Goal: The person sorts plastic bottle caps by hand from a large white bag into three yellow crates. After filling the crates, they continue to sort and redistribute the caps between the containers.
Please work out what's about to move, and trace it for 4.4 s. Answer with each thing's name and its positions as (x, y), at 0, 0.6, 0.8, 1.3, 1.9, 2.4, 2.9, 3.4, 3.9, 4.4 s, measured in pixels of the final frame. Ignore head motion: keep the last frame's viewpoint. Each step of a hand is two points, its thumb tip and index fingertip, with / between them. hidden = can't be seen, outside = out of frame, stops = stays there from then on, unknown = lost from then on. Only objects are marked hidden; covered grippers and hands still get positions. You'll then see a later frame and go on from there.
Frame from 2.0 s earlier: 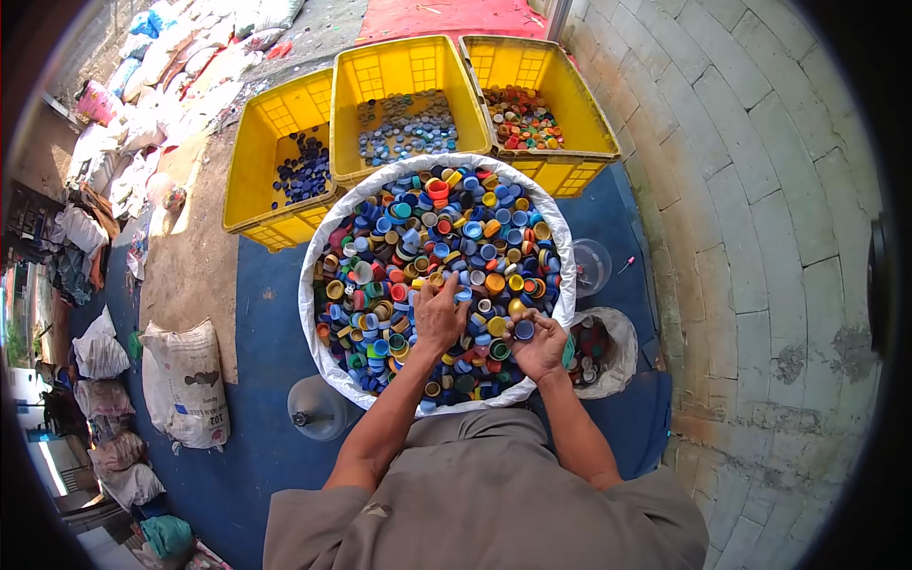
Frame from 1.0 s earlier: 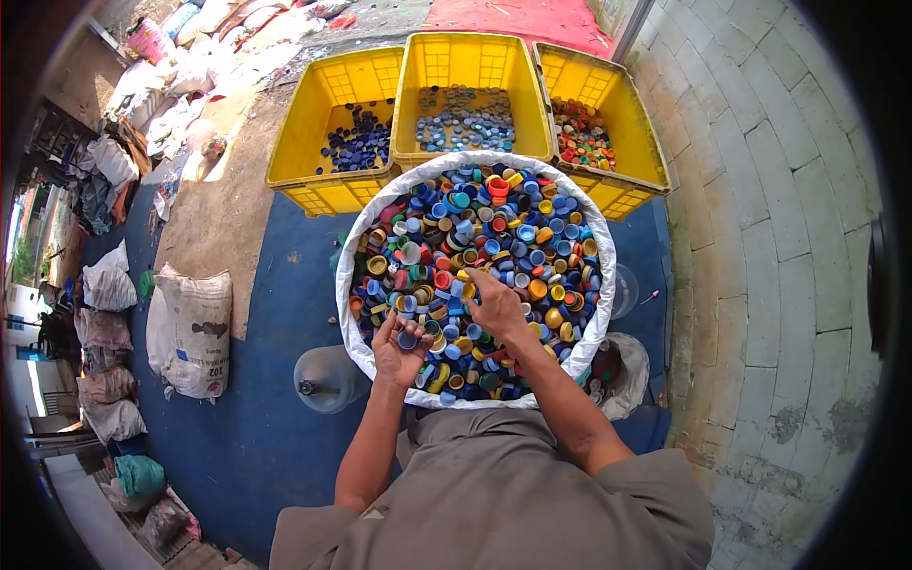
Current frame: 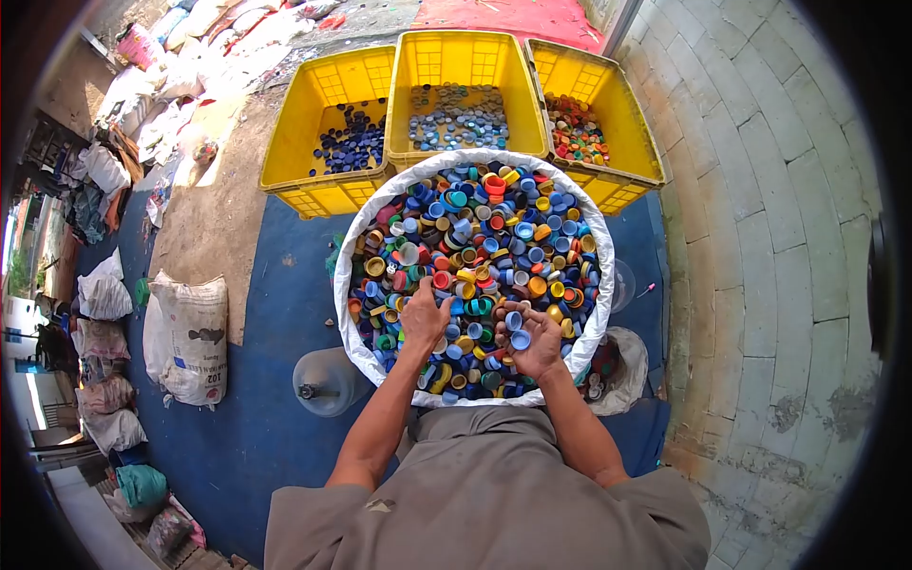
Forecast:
light blue bottle caps: hidden (447, 293) (420, 309) (419, 345) (447, 330) (467, 306) (475, 127) hidden hidden hidden
light blue bottle caps: (517, 332) hidden hidden hidden (493, 310) (518, 311) (517, 133) hidden hidden hidden
left hand: (450, 301)/(430, 281) (456, 293)/(439, 276) (421, 305)/(422, 286) (411, 339)/(418, 320) (445, 320)/(450, 309) (453, 294)/(469, 285) (434, 111)/(471, 130) (377, 261)/(383, 255) (407, 331)/(408, 331) (372, 340)/(373, 341)
right hand: (531, 310)/(509, 302) (504, 335)/(507, 340) (480, 349)/(495, 336) (478, 346)/(485, 308) (491, 318)/(492, 299) (540, 312)/(517, 285) (549, 145)/(523, 133) (526, 281)/(529, 264) (447, 297)/(451, 283) (403, 271)/(409, 226)

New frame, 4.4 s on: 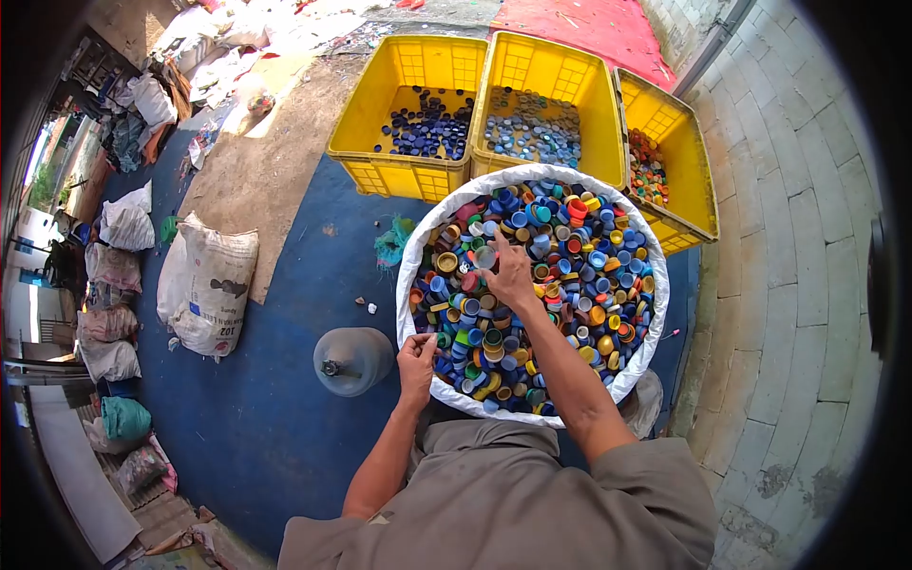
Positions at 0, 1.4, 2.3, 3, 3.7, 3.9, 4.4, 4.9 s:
green bottle caps: hidden (476, 315) (460, 339) (466, 326) (484, 338) (502, 347) (534, 342) (567, 336)
white and green bottle caps: (486, 258) hidden hidden hidden hidden hidden (599, 376) (614, 367)
left hand: (435, 337)/(434, 338) (475, 315)/(474, 299) (463, 351)/(442, 337) (473, 333)/(470, 315) (470, 313)/(487, 320) (514, 321)/(508, 330) (552, 325)/(530, 319) (576, 325)/(576, 322)
right hand: (479, 273)/(495, 231) (541, 344)/(541, 337) (483, 327)/(487, 304) (561, 342)/(569, 322) (546, 334)/(559, 305) (561, 338)/(579, 315) (611, 374)/(601, 347) (631, 375)/(620, 336)

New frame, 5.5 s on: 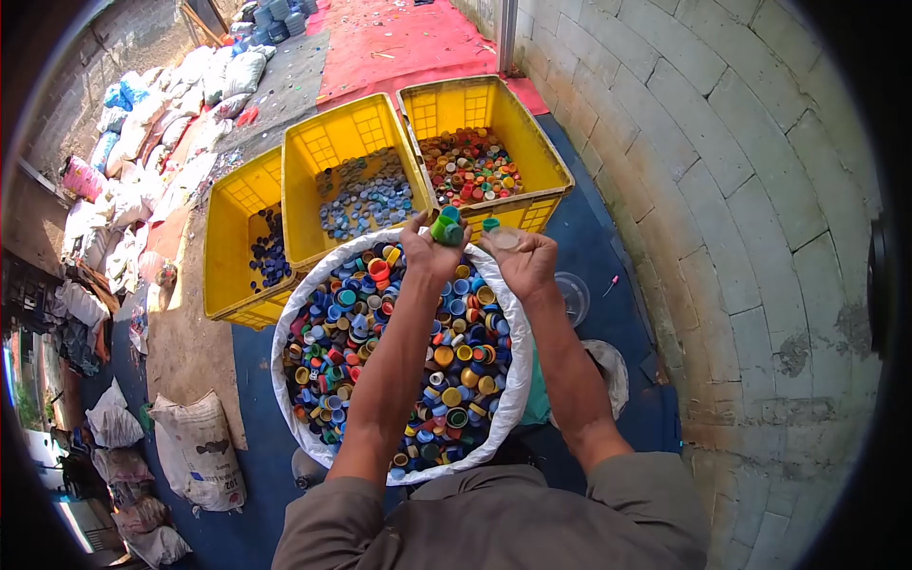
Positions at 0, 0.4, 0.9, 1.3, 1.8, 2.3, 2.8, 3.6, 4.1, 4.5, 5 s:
dark blue bottle caps: hidden hidden hidden hidden hidden (480, 416) hidden hidden (470, 422) (489, 430) (458, 417)
left hand: (424, 214)/(450, 211) (335, 262)/(364, 255) (331, 417)/(333, 412) (343, 429)/(340, 423) (372, 427)/(367, 420) (425, 414)/(409, 391) (429, 408)/(415, 388) (367, 419)/(370, 420) (410, 361)/(396, 351) (432, 341)/(408, 327) (362, 359)/(386, 350)
right hand: (521, 243)/(499, 220) (527, 298)/(528, 276) (425, 414)/(430, 394) (408, 407)/(416, 382) (418, 397)/(423, 373) (493, 408)/(484, 398) (452, 408)/(458, 399) (424, 388)/(420, 352) (482, 398)/(464, 388) (507, 414)/(489, 403) (473, 420)/(454, 393)

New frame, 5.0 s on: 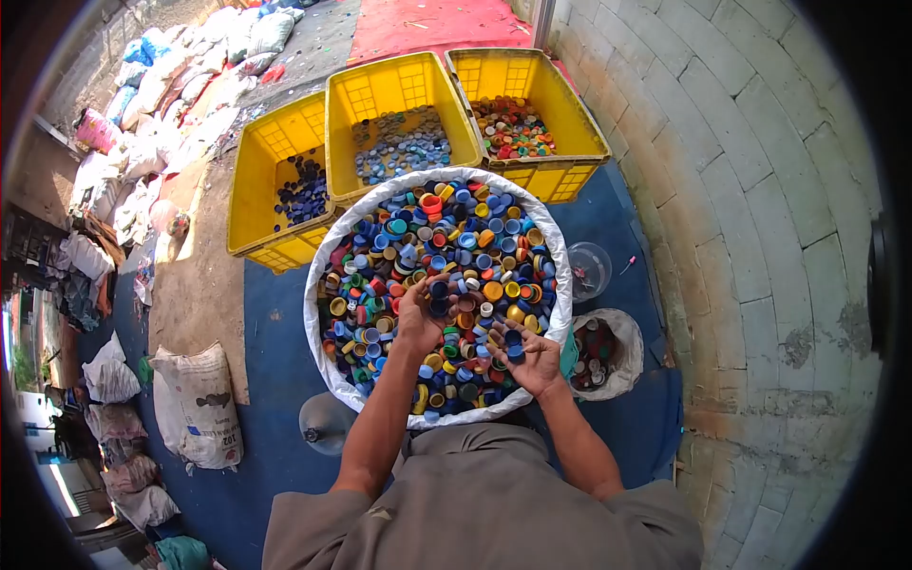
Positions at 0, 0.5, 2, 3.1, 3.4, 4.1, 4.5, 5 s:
dark blue bottle caps: (513, 345) (435, 344) hidden hidden hidden hidden hidden hidden
dark blue bottle caps: (437, 298) (382, 361) hidden hidden hidden hidden hidden hidden
red bottle caps: hidden hidden hidden (355, 391) (359, 394) (381, 365) (390, 362) (401, 356)
red bottle caps: hidden hidden hidden (392, 307) (391, 307) (464, 340) (510, 360) (514, 354)
left hand: (419, 280)/(444, 273) (357, 351)/(375, 339) (363, 330)/(346, 293) (342, 373)/(349, 377) (347, 377)/(354, 377) (378, 344)/(379, 347) (429, 314)/(425, 293) (438, 307)/(437, 289)
right hand: (530, 347)/(509, 321) (445, 360)/(422, 329) (447, 363)/(442, 349) (396, 317)/(386, 289) (390, 309)/(387, 287) (462, 338)/(456, 341) (515, 339)/(498, 331) (525, 327)/(513, 331)

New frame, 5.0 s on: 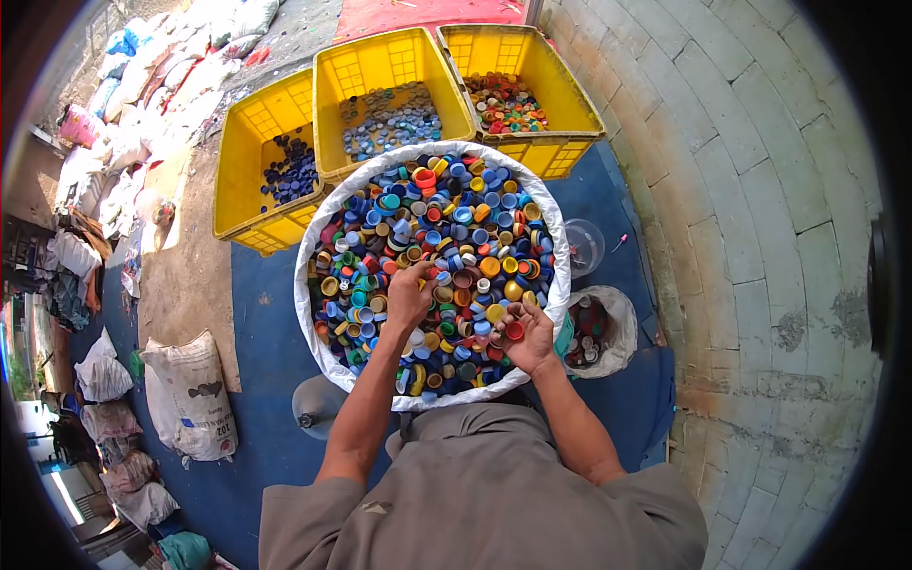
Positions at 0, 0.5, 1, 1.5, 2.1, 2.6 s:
red bottle caps: (398, 336) (410, 330) (407, 332) (472, 287) hidden hidden
red bottle caps: (514, 331) (518, 318) (521, 306) (523, 294) hidden hidden
left hand: (435, 284)/(433, 266) (404, 316)/(414, 304) (393, 318)/(405, 306) (449, 272)/(475, 266) (448, 132)/(462, 141) (385, 314)/(409, 336)
right hand: (525, 303)/(513, 308) (482, 255)/(495, 226) (480, 247)/(491, 233) (534, 293)/(517, 274) (583, 171)/(578, 162) (523, 301)/(533, 285)

